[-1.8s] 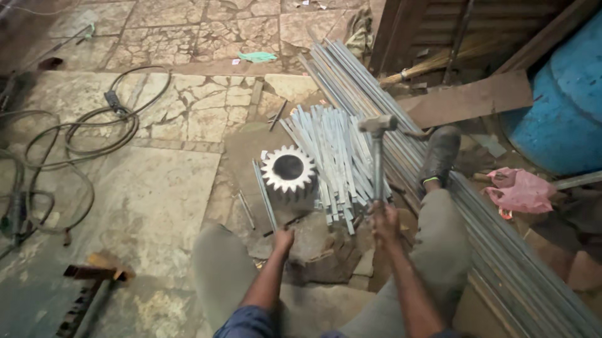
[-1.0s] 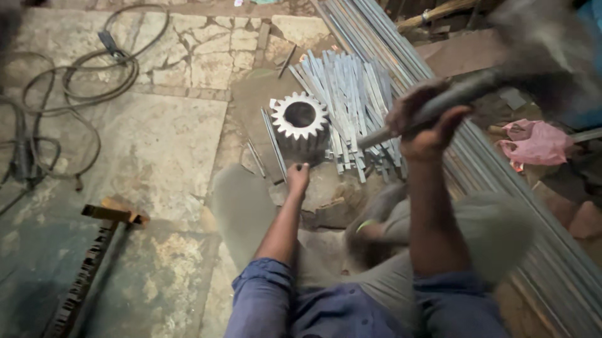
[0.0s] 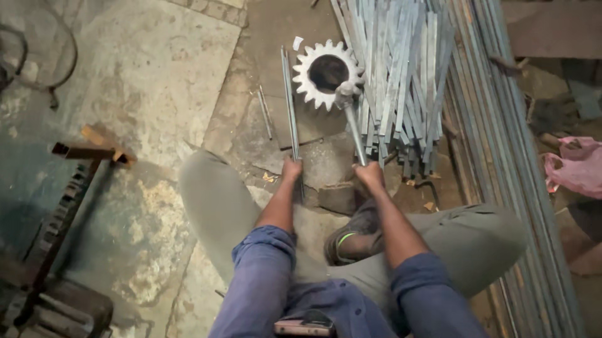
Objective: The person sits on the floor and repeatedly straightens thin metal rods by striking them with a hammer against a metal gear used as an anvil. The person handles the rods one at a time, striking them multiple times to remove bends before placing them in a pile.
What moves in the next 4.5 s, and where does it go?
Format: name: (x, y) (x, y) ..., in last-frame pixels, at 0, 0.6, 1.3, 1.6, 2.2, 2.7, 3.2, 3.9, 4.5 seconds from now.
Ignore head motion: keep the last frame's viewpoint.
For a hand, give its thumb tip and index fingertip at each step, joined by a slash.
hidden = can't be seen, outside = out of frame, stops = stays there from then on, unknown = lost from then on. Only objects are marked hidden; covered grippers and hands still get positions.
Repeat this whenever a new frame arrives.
metal-handled hammer: (353, 122) (355, 128) (384, 74) (378, 63) (354, 98) (355, 111) (386, 85) (361, 121) (467, 47)
thin flat metal strip: (293, 117) (298, 125) (315, 120) (318, 126) (320, 148) (327, 149) (328, 164) (332, 136) (319, 126)
left hand: (303, 154)/(287, 151) (298, 148)/(294, 150) (302, 171)/(301, 164) (304, 172)/(304, 167) (313, 198)/(310, 195) (318, 207)/(316, 205) (318, 208)/(315, 203) (327, 162)/(332, 168) (314, 155)/(317, 167)
right hand: (354, 167)/(363, 171) (351, 163)/(364, 169) (370, 125)/(374, 135) (379, 118)/(373, 128) (360, 136)/(360, 140) (364, 136)/(364, 143) (382, 135)/(377, 139) (367, 148)/(357, 160) (439, 110)/(422, 105)

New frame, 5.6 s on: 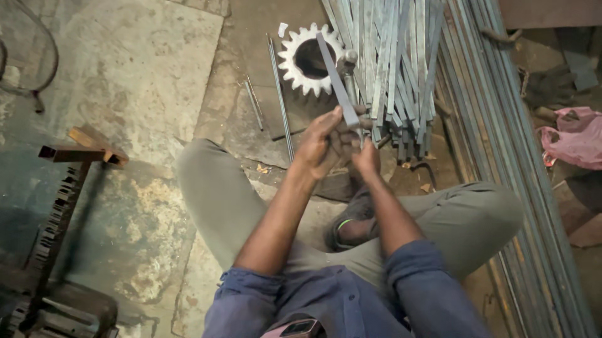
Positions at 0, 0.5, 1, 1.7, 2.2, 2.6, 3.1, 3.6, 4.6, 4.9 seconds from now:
metal-handled hammer: (352, 92) (350, 90) (356, 88) (447, 69) (407, 47) (349, 83) (348, 98) (350, 93) (384, 12) (355, 69)
thin flat metal strip: (336, 80) (337, 77) (342, 78) (337, 71) (329, 82) (316, 111) (329, 112) (343, 81) (321, 104) (320, 108)
left hand: (335, 108)/(359, 110) (338, 100)/(358, 109) (337, 96)/(361, 108) (330, 106)/(329, 127) (321, 126)/(320, 145) (315, 142)/(314, 163) (324, 145)/(335, 154) (343, 102)/(369, 113) (316, 144)/(313, 158) (314, 150)/(313, 163)
right hand: (352, 150)/(360, 143) (349, 152)/(355, 147) (351, 136)/(353, 141) (398, 123)/(384, 112) (396, 111)/(380, 118) (355, 118)/(353, 134) (354, 128)/(354, 142) (350, 139)/(350, 135) (373, 58)/(363, 65) (350, 113)/(364, 109)

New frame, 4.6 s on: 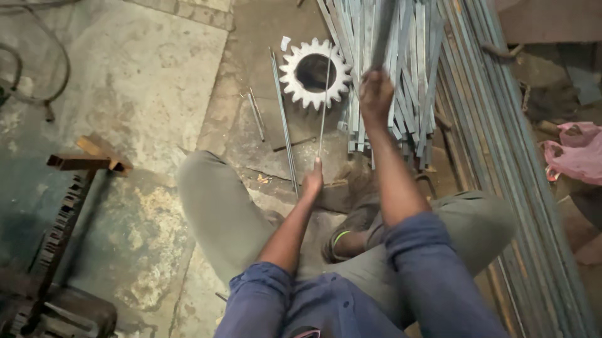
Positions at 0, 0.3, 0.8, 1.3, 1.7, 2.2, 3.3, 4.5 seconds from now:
metal-handled hammer: (383, 33) (356, 84) (338, 156) (337, 147) (338, 147) (339, 147) (347, 89) (356, 108)
thin flat metal strip: (285, 122) (285, 122) (285, 122) (285, 122) (281, 114) (280, 110) (313, 132) (321, 92)
left hand: (318, 156)/(315, 170) (315, 162)/(315, 174) (347, 121)/(339, 116) (294, 163)/(284, 163) (292, 161)/(286, 164) (294, 137)/(292, 144) (312, 169)/(312, 181) (323, 127)/(332, 134)
right hand: (373, 76)/(363, 81) (352, 126)/(365, 122) (322, 179)/(327, 182) (328, 179)/(333, 180) (329, 187)/(335, 185) (328, 180)/(334, 180) (348, 135)/(357, 130) (349, 146)/(351, 157)

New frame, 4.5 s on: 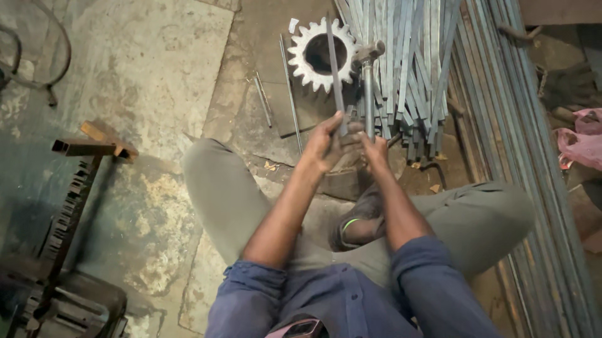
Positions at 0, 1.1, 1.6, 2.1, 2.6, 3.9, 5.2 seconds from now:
metal-handled hammer: (369, 92) (380, 68) (361, 88) (363, 91) (362, 88) (362, 93) (375, 84)
thin flat metal strip: (336, 75) (341, 77) (335, 98) (357, 93) (358, 77) (330, 95) (333, 100)
left hand: (336, 113)/(346, 120) (328, 128)/(329, 142) (326, 152)/(329, 159) (355, 135)/(371, 141) (358, 109)/(380, 115) (322, 145)/(322, 147) (332, 134)/(334, 139)
right hand: (361, 132)/(362, 143) (384, 119)/(376, 133) (369, 125)/(367, 146) (368, 126)/(360, 135) (358, 140)/(365, 128) (370, 129)/(368, 147) (382, 126)/(372, 146)

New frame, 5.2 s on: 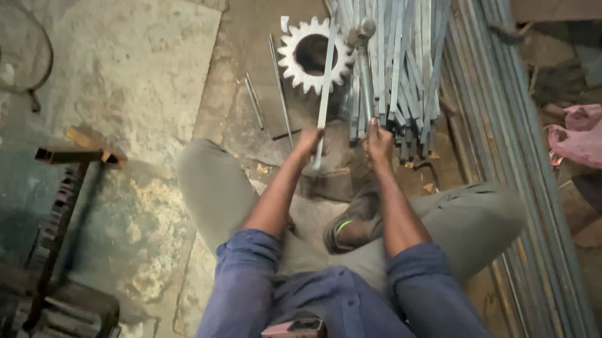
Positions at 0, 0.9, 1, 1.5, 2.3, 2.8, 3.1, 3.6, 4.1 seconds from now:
metal-handled hammer: (367, 75) (354, 85) (356, 84) (359, 89) (358, 83) (358, 75) (361, 76) (361, 85) (359, 83)
thin flat metal strip: (325, 92) (322, 107) (325, 97) (307, 86) (321, 102) (339, 63) (343, 63) (340, 74) (322, 77)
left hand: (325, 127)/(327, 132) (314, 146)/(317, 160) (315, 136)/(321, 150) (297, 118)/(310, 130) (318, 128)/(327, 134) (337, 82)/(361, 95) (342, 86)/(364, 97) (338, 103)/(351, 111) (321, 111)/(321, 119)

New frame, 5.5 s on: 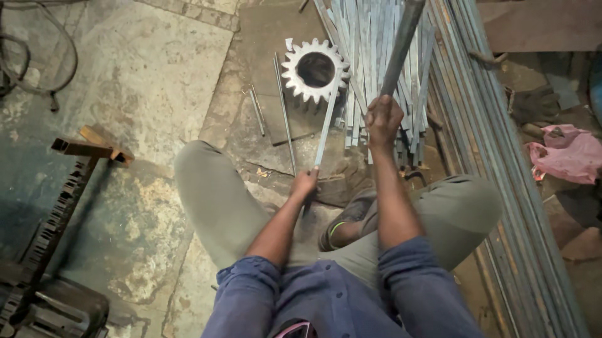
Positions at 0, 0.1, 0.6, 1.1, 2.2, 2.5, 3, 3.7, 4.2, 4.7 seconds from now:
metal-handled hammer: (400, 47) (392, 49) (358, 102) (356, 93) (353, 105) (360, 106) (357, 72) (334, 115) (327, 168) (330, 151)
thin flat metal strip: (323, 141) (323, 135) (320, 122) (338, 76) (337, 88) (323, 96) (318, 102) (310, 100) (313, 105) (311, 100)
left hand: (318, 166)/(312, 175) (318, 167)/(310, 177) (317, 151)/(319, 161) (335, 104)/(354, 110) (330, 106)/(350, 111) (318, 143)/(317, 152) (304, 145)/(304, 145) (302, 144)/(300, 146) (306, 138)/(302, 141) (305, 137)/(301, 139)
right hand: (386, 100)/(372, 112) (379, 99)/(368, 113) (360, 127)/(360, 145) (362, 128)/(354, 144) (359, 138)/(359, 139) (362, 129)/(361, 150) (361, 112)/(358, 127) (324, 146)/(333, 153) (305, 165)/(310, 171) (330, 141)/(326, 138)

